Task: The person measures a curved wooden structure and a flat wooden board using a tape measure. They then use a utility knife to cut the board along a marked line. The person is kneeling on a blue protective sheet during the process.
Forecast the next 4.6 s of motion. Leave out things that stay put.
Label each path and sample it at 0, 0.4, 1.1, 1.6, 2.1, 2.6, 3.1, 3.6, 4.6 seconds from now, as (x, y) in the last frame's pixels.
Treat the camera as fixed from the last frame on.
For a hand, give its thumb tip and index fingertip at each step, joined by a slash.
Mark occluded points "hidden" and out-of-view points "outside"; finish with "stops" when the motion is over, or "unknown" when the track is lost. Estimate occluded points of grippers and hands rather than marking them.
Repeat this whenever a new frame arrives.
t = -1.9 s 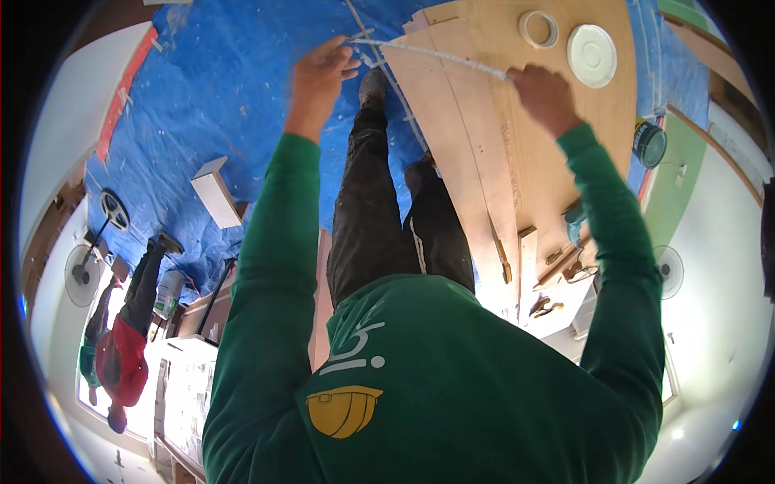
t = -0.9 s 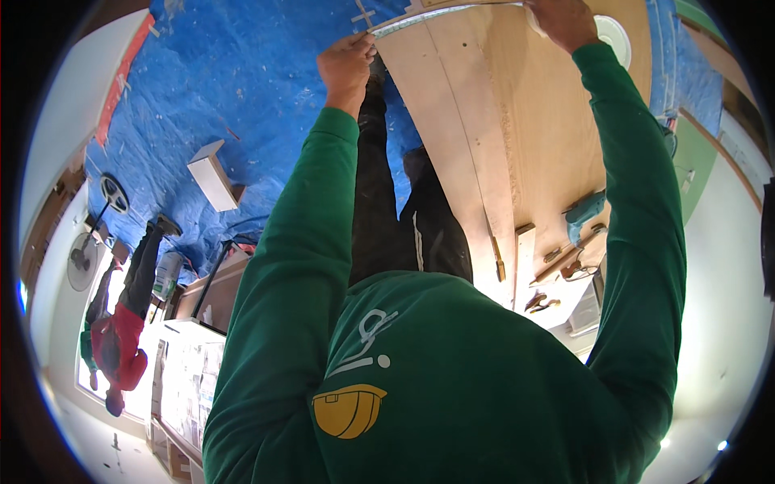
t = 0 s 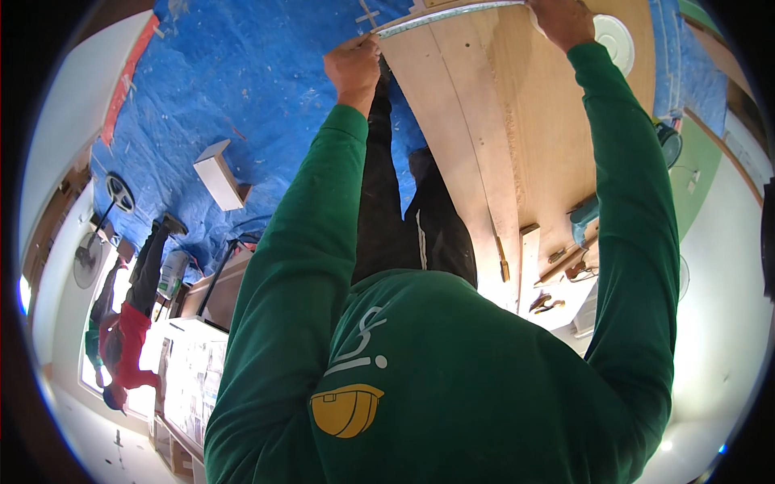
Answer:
yellow and black tape measure: (530, 6) (531, 8) (534, 23) (445, 256) (504, 235) (546, 219) stops
narrow hand saw with orange handle: (499, 248) (499, 248) (499, 248) (499, 248) (499, 248) (496, 239) (497, 237) (505, 261) (509, 297)
left hand: (376, 37)/(373, 36) (375, 37)/(374, 36) (370, 42)/(368, 41) (420, 214)/(420, 213) (464, 190)/(486, 163) (459, 189)/(495, 156) (471, 197)/(504, 159) unknown
right hand: (539, 5)/(539, 7) (542, 5)/(538, 3) (537, 29)/(538, 16) (438, 264)/(436, 227) (538, 198)/(556, 190) (491, 249)/(498, 244) (499, 255)/(501, 247) (510, 281)/(511, 268) (512, 320)/(516, 310)

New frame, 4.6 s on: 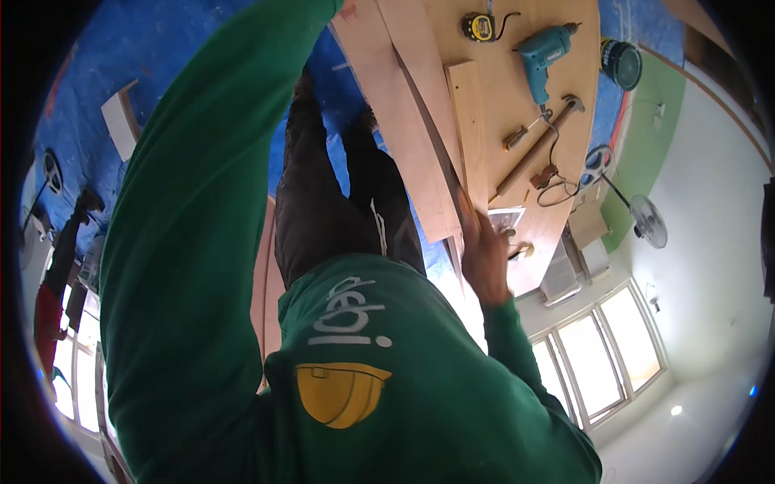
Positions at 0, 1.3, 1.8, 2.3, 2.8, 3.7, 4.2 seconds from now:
narrow hand saw with orange handle: (446, 167) (451, 176) (407, 63) (431, 119) (454, 186) (405, 53) (421, 100)
right hand: (459, 213)/(464, 197) (467, 229)/(467, 203) (417, 84)/(419, 84) (450, 168)/(448, 145) (475, 250)/(477, 231) (414, 84)/(419, 77) (434, 135)/(438, 125)

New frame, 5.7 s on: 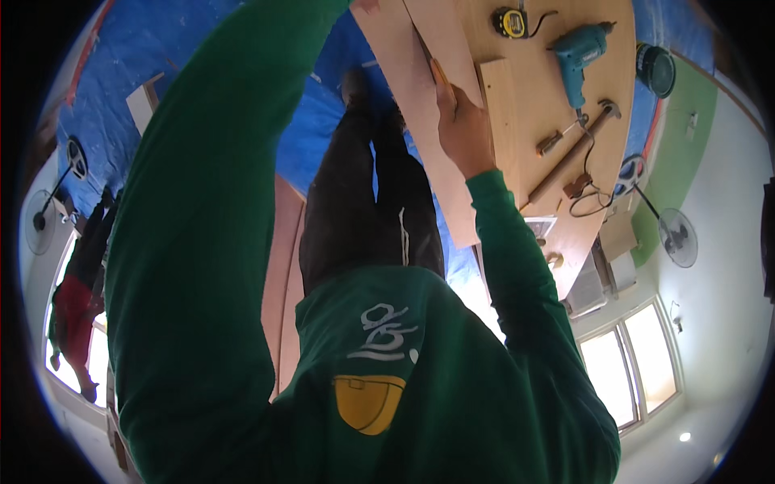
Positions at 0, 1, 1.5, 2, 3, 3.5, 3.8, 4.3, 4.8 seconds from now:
narrow hand saw with orange handle: (435, 67) (475, 162) (487, 210) (463, 141) (450, 89) (481, 193) (446, 89) (446, 86) (475, 175)
left hand: (368, 8)/outside (404, 51)/(442, 1) (397, 52)/outside (391, 54)/outside (399, 55)/(444, 0) unknown
right hand: (442, 91)/(445, 88) (495, 203)/(489, 176) (503, 272)/(504, 240) (477, 177)/(476, 166) (464, 130)/(462, 121) (498, 238)/(493, 209) (456, 124)/(458, 118) (460, 121)/(462, 119) (489, 219)/(488, 192)

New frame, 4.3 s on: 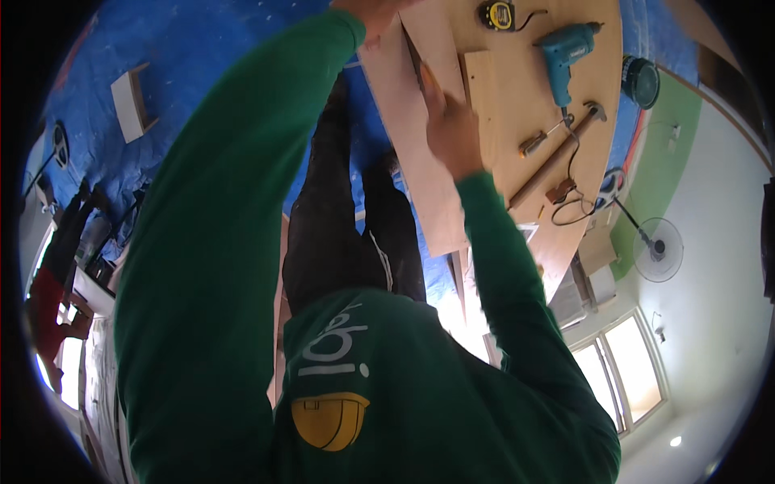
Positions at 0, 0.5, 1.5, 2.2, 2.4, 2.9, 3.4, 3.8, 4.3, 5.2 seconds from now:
narrow hand saw with orange handle: (421, 70) (453, 165) (443, 139) (465, 213) (445, 143) (430, 85) (426, 81) (465, 220) (453, 185) (451, 180)
right hand: (435, 106)/(438, 107) (469, 212)/(468, 182) (455, 180)/(454, 166) (479, 258)/(479, 245) (453, 178)/(456, 165) (435, 114)/(435, 112) (438, 124)/(437, 113) (479, 279)/(483, 252) (465, 232)/(464, 213) (459, 212)/(460, 194)

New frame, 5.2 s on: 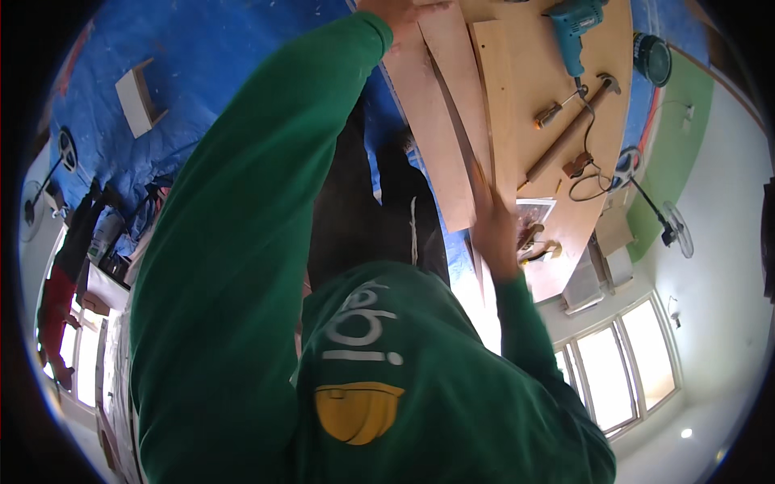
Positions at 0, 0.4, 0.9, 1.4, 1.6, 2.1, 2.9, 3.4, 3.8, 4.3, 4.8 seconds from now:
narrow hand saw with orange handle: (469, 155) (472, 170) (454, 90) (441, 52) (470, 145) (446, 74) (479, 194) (449, 87) (464, 133) (463, 131) (436, 52)
right hand: (476, 187)/(477, 169) (485, 224)/(486, 208) (461, 129)/(465, 126) (450, 96)/(450, 80) (482, 192)/(482, 176) (454, 110)/(458, 114) (487, 230)/(488, 217) (465, 136)/(463, 131) (473, 168)/(472, 150) (478, 179)/(479, 171) (452, 80)/(450, 96)

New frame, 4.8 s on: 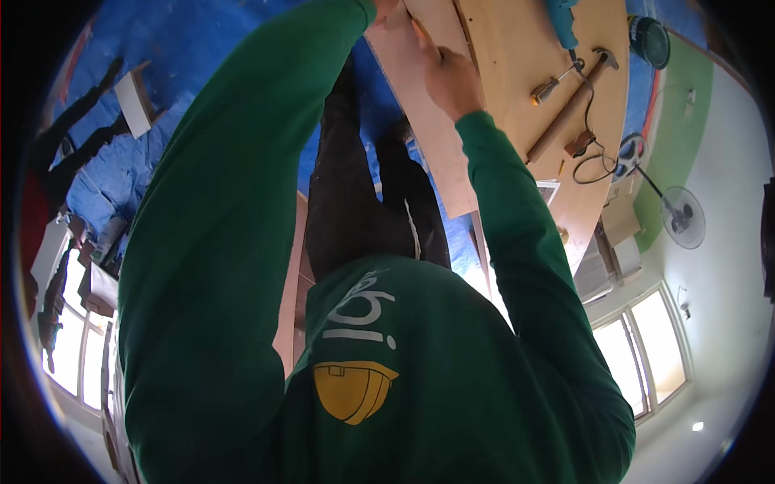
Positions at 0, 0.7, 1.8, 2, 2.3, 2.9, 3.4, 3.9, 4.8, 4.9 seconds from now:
narrow hand saw with orange handle: (417, 28) (434, 66) (429, 52) (459, 123) (465, 143) (438, 57) (448, 89) (481, 184) (437, 70) (464, 131)
right hand: (435, 52)/(436, 71) (454, 107)/(455, 107) (449, 95)/(450, 98) (476, 162)/(474, 158) (477, 183)/(476, 172) (445, 85)/(449, 86) (467, 131)/(465, 120) (497, 230)/(497, 204) (452, 107)/(453, 105) (477, 173)/(476, 162)

